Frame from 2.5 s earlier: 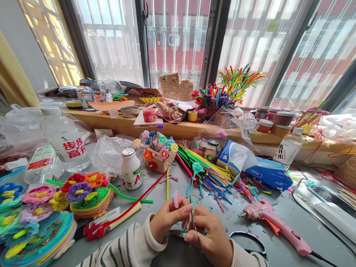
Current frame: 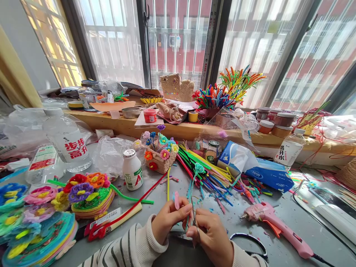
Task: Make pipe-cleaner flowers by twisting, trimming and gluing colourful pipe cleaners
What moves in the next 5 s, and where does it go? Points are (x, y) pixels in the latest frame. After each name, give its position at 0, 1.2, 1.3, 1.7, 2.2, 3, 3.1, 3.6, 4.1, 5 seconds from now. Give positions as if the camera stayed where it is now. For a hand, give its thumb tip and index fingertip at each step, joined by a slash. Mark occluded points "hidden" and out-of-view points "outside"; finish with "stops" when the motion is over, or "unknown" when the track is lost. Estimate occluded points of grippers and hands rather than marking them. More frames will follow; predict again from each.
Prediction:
teal pipe-cleaner flower: (199, 169) (195, 167) (195, 168) (190, 165) (191, 167) (195, 166) (191, 166) (199, 168) (193, 165) (192, 185)
small silver scissors: (194, 219) (194, 218) (194, 218) (194, 216) (193, 216) (194, 217) (194, 215) (194, 213) (206, 203) (202, 206)
left hand: (192, 208)/(190, 218) (191, 206)/(190, 220) (191, 206)/(189, 220) (190, 204)/(190, 217) (190, 205)/(190, 217) (191, 206)/(190, 218) (191, 206)/(189, 218) (192, 206)/(191, 218) (190, 203)/(193, 201) (193, 205)/(189, 209)
right hand: (189, 231)/(197, 245) (195, 236)/(191, 248) (193, 235)/(191, 246) (187, 230)/(197, 246) (191, 233)/(193, 249) (193, 234)/(189, 248) (192, 233)/(190, 248) (194, 231)/(189, 248) (197, 210)/(191, 220) (191, 215)/(192, 226)

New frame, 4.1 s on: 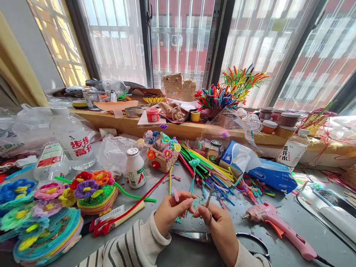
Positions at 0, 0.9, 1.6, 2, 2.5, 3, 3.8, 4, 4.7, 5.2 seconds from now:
teal pipe-cleaner flower: (195, 164) (194, 184) (189, 180) (192, 181) (195, 180) (197, 183) (198, 184) (187, 171) (186, 184) (185, 182)
small silver scissors: (208, 202) (204, 205) (195, 213) (195, 213) (197, 211) (196, 212) (196, 212) (204, 204) (208, 205) (203, 204)
short yellow pipe-cleaner piece: hidden hidden hidden hidden hidden hidden hidden (180, 205) (182, 210) (183, 214)
left hand: (193, 201)/(195, 200) (195, 204)/(191, 208) (190, 198)/(187, 206) (191, 199)/(187, 207) (189, 197)/(190, 202) (191, 199)/(191, 206) (189, 197)/(190, 205) (181, 187)/(181, 193) (179, 192)/(177, 198) (184, 208)/(179, 203)
right hand: (199, 208)/(193, 219) (193, 214)/(194, 224) (190, 231)/(194, 240) (186, 227)/(200, 243) (191, 227)/(198, 239) (186, 228)/(204, 239) (187, 225)/(200, 240) (193, 215)/(205, 230) (215, 215)/(216, 222) (208, 208)/(208, 207)

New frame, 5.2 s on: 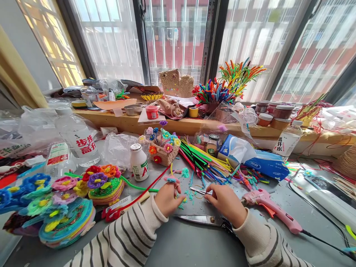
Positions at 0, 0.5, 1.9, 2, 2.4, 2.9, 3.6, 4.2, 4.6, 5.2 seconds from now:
teal pipe-cleaner flower: (185, 173) (182, 169) (179, 168) (180, 169) (179, 169) (186, 173) (186, 172) (184, 170) (184, 169) (185, 172)
short yellow pipe-cleaner piece: (184, 200) (179, 202) (191, 192) (192, 193) (192, 194) (194, 191) (192, 194) (192, 193) (192, 195) (193, 191)
left hand: (186, 196)/(180, 191) (187, 191)/(181, 188) (191, 194)/(175, 189) (192, 194)/(176, 189) (192, 193)/(178, 191) (192, 199)/(186, 196) (191, 196)/(182, 195) (192, 194)/(190, 193) (192, 194)/(188, 193) (193, 195)/(187, 195)
right hand: (207, 195)/(207, 195) (206, 193)/(207, 193) (196, 195)/(191, 192) (196, 194)/(191, 192) (197, 195)/(191, 195) (198, 192)/(195, 194) (196, 194)/(194, 198) (195, 194)/(194, 198) (195, 194)/(195, 198) (196, 191)/(197, 196)

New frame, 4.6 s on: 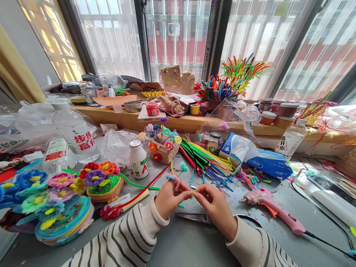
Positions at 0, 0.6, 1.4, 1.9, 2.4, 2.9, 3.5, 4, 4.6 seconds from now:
teal pipe-cleaner flower: (184, 168) (186, 170) (191, 179) (194, 182) (195, 184) (196, 188) (193, 176) (179, 167) (179, 166)
left hand: (193, 193)/(188, 192) (193, 194)/(187, 193) (192, 196)/(187, 199) (195, 202)/(191, 197) (193, 200)/(189, 201) (193, 201)/(191, 202) (196, 202)/(190, 201) (192, 188)/(183, 192) (190, 188)/(182, 190)
right hand: (196, 193)/(195, 197) (197, 190)/(197, 195) (195, 194)/(196, 202) (197, 192)/(197, 204) (196, 195)/(193, 204) (196, 196)/(194, 207) (196, 198)/(197, 209) (227, 194)/(226, 202) (265, 207)/(269, 204)

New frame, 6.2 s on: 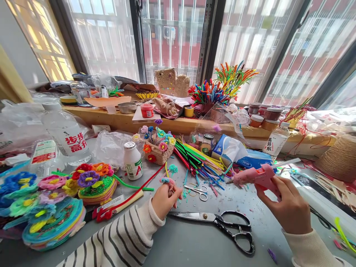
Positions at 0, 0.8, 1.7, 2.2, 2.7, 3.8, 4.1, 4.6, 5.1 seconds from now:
teal pipe-cleaner flower: (173, 169) (175, 169) (186, 177) (186, 178) (186, 179) (187, 180) (187, 180) (188, 179) (177, 173)
pink hot glue gun: (258, 177) (227, 155) (220, 161) (219, 163) (219, 163) (218, 164) (218, 164) (219, 165) (228, 155)
left hand: (183, 188)/(174, 191) (174, 180)/(177, 184) (181, 184)/(181, 185) (181, 186)/(183, 186) (182, 187)/(184, 188) (182, 187)/(183, 191) (182, 186)/(184, 188) (181, 186)/(184, 186) (177, 182)/(180, 185)
right hand: (259, 187)/(268, 177) (226, 165)/(232, 166) (222, 170)/(230, 167) (223, 172)/(228, 168) (223, 171)/(227, 171) (224, 172)/(227, 167) (224, 172)/(227, 167) (227, 173)/(227, 164) (227, 165)/(236, 161)

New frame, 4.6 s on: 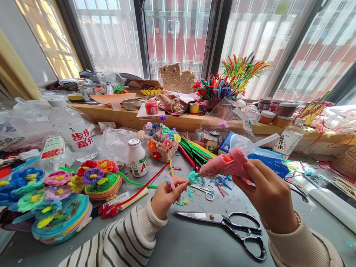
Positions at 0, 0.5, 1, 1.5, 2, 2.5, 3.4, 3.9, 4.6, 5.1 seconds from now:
teal pipe-cleaner flower: (194, 178) (183, 172) (178, 166) (178, 165) (179, 166) (180, 167) (181, 171) (176, 165) (183, 172) (187, 177)
pink hot glue gun: (228, 164) (238, 154) (248, 157) (246, 160) (261, 164) (276, 189) stops
short yellow pipe-cleaner piece: (186, 201) (186, 201) (186, 201) (186, 201) (186, 201) (186, 201) (186, 201) (186, 201) (178, 195) (178, 194)
left hand: (187, 185)/(189, 185) (182, 181)/(186, 184) (178, 176)/(181, 176) (177, 175)/(181, 174) (177, 177)/(181, 175) (180, 177)/(183, 177) (181, 182)/(181, 187) (177, 175)/(179, 176) (188, 198)/(183, 194) (186, 199)/(184, 196)
right hand: (237, 173)/(237, 163) (236, 164)/(246, 160) (253, 165)/(247, 166) (255, 172)/(250, 166) (267, 177)/(262, 168) (288, 197)/(290, 191) (212, 171)/(211, 175) (264, 150)/(264, 148) (251, 155)/(244, 152) (212, 177)/(205, 176)

